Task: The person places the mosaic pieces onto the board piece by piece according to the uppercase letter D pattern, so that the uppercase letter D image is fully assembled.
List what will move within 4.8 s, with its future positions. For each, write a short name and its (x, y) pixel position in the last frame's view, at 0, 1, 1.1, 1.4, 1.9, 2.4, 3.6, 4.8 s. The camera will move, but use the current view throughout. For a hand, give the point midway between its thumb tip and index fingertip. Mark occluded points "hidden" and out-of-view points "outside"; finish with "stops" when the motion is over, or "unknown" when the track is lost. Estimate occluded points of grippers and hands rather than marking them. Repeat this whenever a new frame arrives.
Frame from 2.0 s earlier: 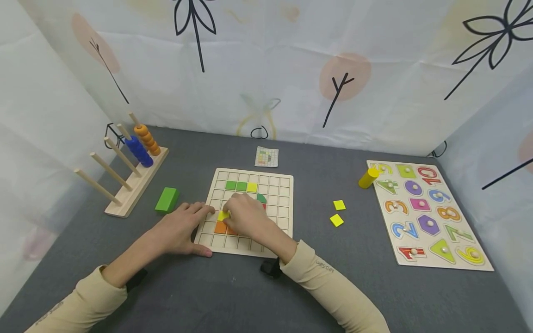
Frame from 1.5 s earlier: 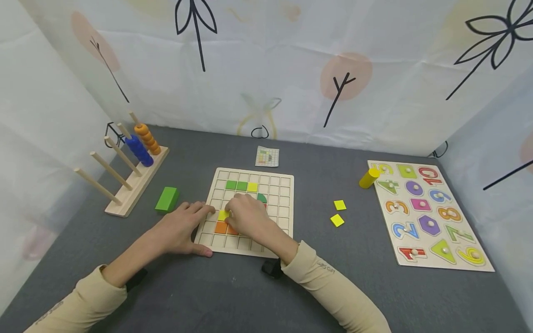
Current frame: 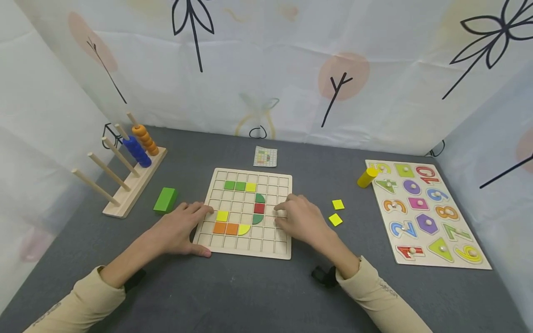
yellow square mosaic tile: (336, 219) (337, 222) (338, 221) (334, 222) (329, 223) (315, 217) (256, 205) (224, 204)
right hand: (274, 218) (330, 226) (331, 225) (330, 226) (324, 226) (312, 221) (251, 208) (222, 206)

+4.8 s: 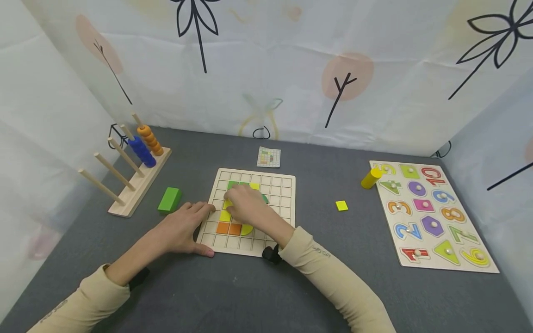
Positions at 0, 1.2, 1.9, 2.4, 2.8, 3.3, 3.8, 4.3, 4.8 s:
yellow square mosaic tile: (341, 205) (341, 205) (341, 205) (341, 205) (341, 205) (343, 207) (337, 209) (331, 209) (310, 200)
right hand: (225, 206) (228, 206) (257, 199) (294, 202) (325, 206) (336, 209) (331, 210) (327, 210) (306, 202)

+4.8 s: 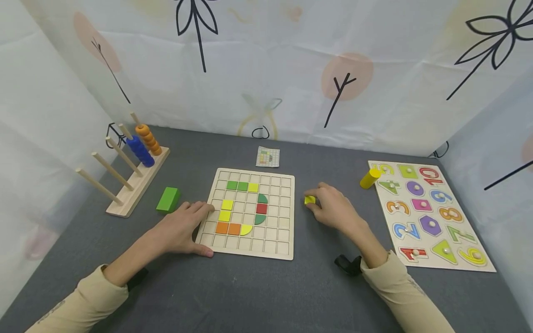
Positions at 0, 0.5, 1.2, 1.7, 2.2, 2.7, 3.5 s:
yellow square mosaic tile: (310, 200) (284, 195) (243, 195) (227, 197) stops
right hand: (305, 202) (278, 196) (238, 197) (223, 200) (227, 196) (230, 197) (231, 195)

